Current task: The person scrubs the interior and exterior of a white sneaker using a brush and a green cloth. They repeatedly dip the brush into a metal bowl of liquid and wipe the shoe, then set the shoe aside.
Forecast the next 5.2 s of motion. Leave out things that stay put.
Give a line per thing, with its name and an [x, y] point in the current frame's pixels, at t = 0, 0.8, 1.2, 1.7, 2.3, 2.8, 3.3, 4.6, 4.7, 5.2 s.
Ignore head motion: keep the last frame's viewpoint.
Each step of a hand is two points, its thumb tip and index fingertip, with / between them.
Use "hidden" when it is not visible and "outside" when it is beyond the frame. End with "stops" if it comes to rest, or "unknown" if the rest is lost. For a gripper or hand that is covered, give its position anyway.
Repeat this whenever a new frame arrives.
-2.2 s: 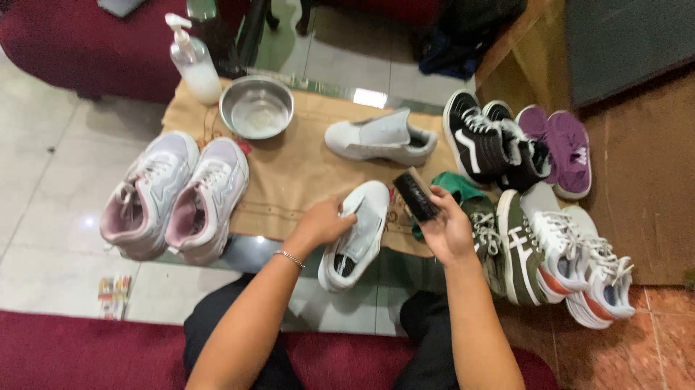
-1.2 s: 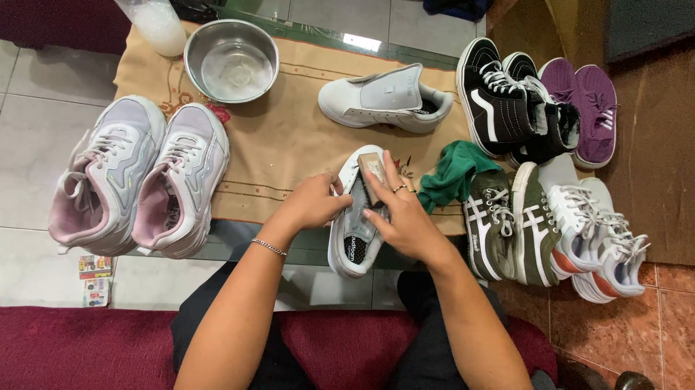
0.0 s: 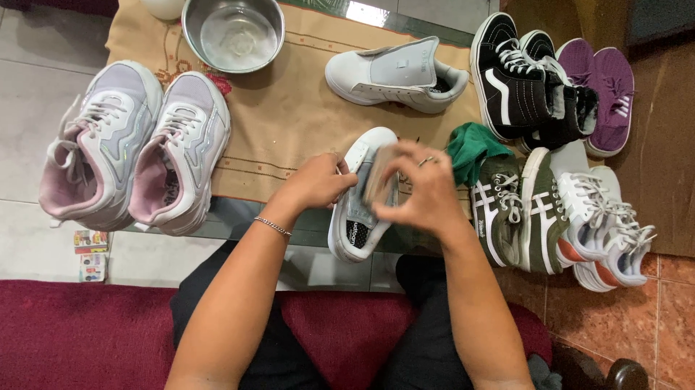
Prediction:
wooden brush with black bristles: [380, 177] [368, 175] [386, 157] [384, 171] [367, 192] [377, 166] [384, 177] [386, 174] [394, 159] [378, 177]
right hand: [369, 209]/[388, 181] [359, 208]/[379, 182] [379, 187]/[399, 160] [376, 194]/[388, 155] [365, 220]/[370, 181] [373, 199]/[387, 170] [372, 200]/[396, 171] [385, 208]/[399, 175] [384, 189]/[410, 160] [369, 211]/[392, 183]

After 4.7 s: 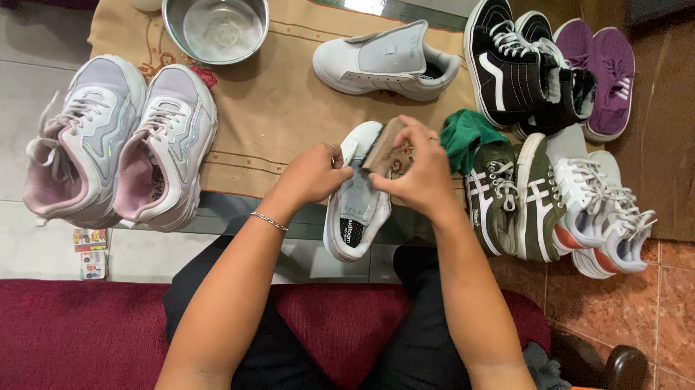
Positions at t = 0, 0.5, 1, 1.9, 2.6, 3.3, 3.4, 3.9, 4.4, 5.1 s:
wooden brush with black bristles: [383, 148] [368, 167] [387, 150] [362, 186] [358, 173] [376, 152] [361, 184] [368, 169] [374, 168] [368, 191]
left hand: [352, 170]/[337, 175] [345, 158]/[339, 170] [355, 161]/[339, 171] [352, 161]/[338, 171] [344, 158]/[340, 166] [347, 159]/[342, 166] [345, 158]/[342, 166] [350, 161]/[340, 169] [352, 165]/[342, 167] [342, 161]/[333, 167]
right hand: [374, 180]/[399, 148] [360, 202]/[383, 172] [382, 180]/[396, 162] [364, 222]/[375, 192] [362, 201]/[379, 171] [363, 178]/[379, 136] [359, 206]/[354, 166] [367, 202]/[370, 154] [361, 196]/[375, 150] [368, 220]/[360, 161]

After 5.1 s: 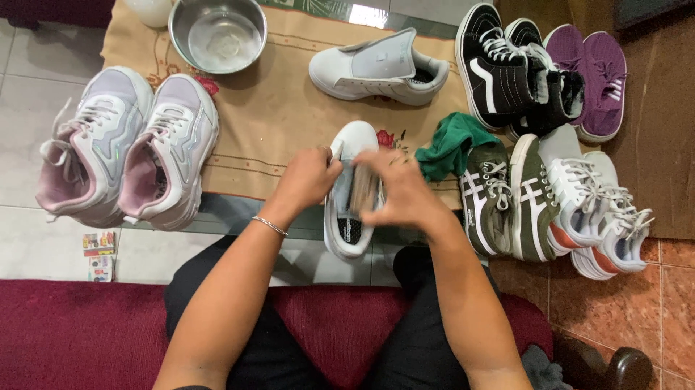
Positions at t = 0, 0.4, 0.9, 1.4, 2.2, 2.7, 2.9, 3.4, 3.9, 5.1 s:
wooden brush with black bristles: [362, 190] [349, 196] [353, 162] [363, 138] [354, 195] [359, 191] [365, 152] [363, 153] [365, 143] [347, 202]
left hand: [337, 162]/[329, 169] [334, 163]/[330, 174] [339, 158]/[335, 167] [338, 158]/[336, 164] stops
right hand: [362, 218]/[354, 161] [357, 232]/[348, 187] [355, 197]/[361, 157] [353, 171]/[371, 136] [357, 226]/[358, 189] [364, 227]/[362, 192] [362, 178]/[377, 161] [359, 184]/[376, 165] [357, 169]/[378, 155] [350, 225]/[368, 201]

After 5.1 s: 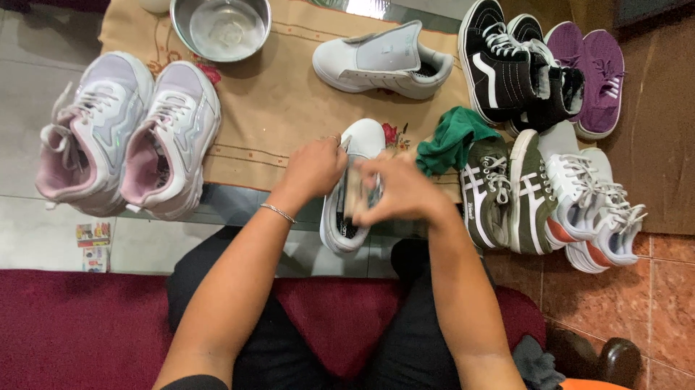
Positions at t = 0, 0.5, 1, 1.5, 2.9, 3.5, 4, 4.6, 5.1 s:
white laceless sneaker: [352, 186] [355, 189] [361, 188] [360, 187] [341, 183] [337, 180] [347, 189] [353, 192] [357, 198]
wooden brush with black bristles: [352, 195] [355, 182] [442, 114] [446, 119] [424, 135] [359, 245] [392, 215] [361, 122] [343, 139]
left hand: [341, 151]/[337, 152] [340, 154]/[336, 159] [352, 179]/[364, 153] [348, 217]/[364, 194] [317, 94]/[328, 104] [330, 107]/[341, 93] [314, 99]/[343, 98] [319, 95]/[369, 103] [307, 99]/[369, 104]
right hand: [354, 218]/[372, 194] [349, 218]/[372, 189] [430, 132]/[461, 140] [435, 130]/[463, 145] [414, 163]/[447, 155] [374, 270]/[365, 224] [417, 243]/[397, 195] [351, 151]/[384, 122] [334, 174]/[367, 140]

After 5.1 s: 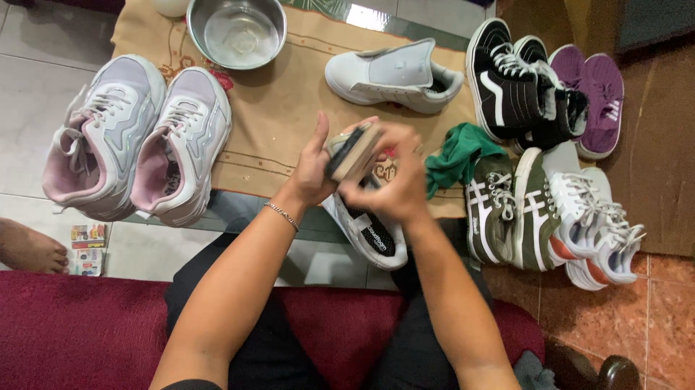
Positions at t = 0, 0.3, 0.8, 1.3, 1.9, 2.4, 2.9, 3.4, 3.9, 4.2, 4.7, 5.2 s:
white laceless sneaker: [363, 211] [361, 212] [364, 205] [356, 202] [355, 199] [353, 198] [351, 197] [355, 202] [355, 210] stops
wooden brush with black bristles: [353, 153] [378, 153] [362, 185] [394, 160] [378, 169] [366, 178] [460, 144] [402, 130] [460, 137] [457, 136] [464, 137] [471, 136]
left hand: [317, 112]/[377, 118] [313, 116]/[369, 115] [322, 115]/[360, 106] [307, 109]/[334, 91] [333, 126]/[350, 104] [315, 115]/[341, 99] [307, 105]/[351, 102] [326, 111]/[373, 126] [340, 119]/[387, 131] [318, 111]/[370, 121] [347, 120]/[349, 145] [374, 164]/[362, 155]
right hand: [343, 188]/[377, 155] [340, 188]/[378, 154] [332, 217]/[363, 187] [362, 174]/[401, 165] [356, 181]/[390, 171] [350, 192]/[382, 173] [445, 156]/[484, 156] [381, 143]/[426, 151] [461, 145]/[502, 152] [468, 146]/[498, 155] stops

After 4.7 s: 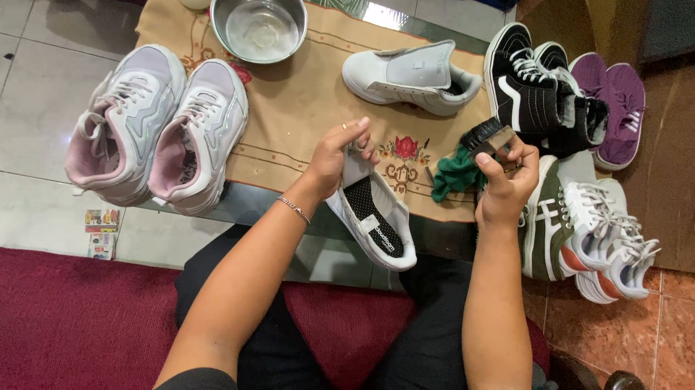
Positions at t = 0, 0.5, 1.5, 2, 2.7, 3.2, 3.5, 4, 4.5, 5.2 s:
white laceless sneaker: [365, 208] [368, 206] [368, 206] [368, 206] [367, 204] [365, 163] [380, 130] [404, 120] [362, 127] [334, 113]
wooden brush with black bristles: [488, 140] [492, 139] [490, 138] [484, 143] [419, 164] [424, 155] stops
left hand: [366, 119]/[366, 144] [391, 164]/[379, 154] [365, 217]/[393, 193] [367, 217]/[377, 207] [349, 167]/[328, 141] [333, 118]/[324, 108] [305, 98]/[298, 94] [365, 123]/[329, 88] [298, 110]/[344, 84] [265, 101]/[297, 73]
right hand: [486, 151]/[513, 161] [485, 153]/[513, 161] [480, 149]/[510, 157] [476, 150]/[505, 159] [392, 180]/[421, 160] [421, 179]/[419, 157] [417, 208]/[477, 122] [454, 164]/[498, 121] [386, 216]/[407, 190] [436, 123]/[445, 99]

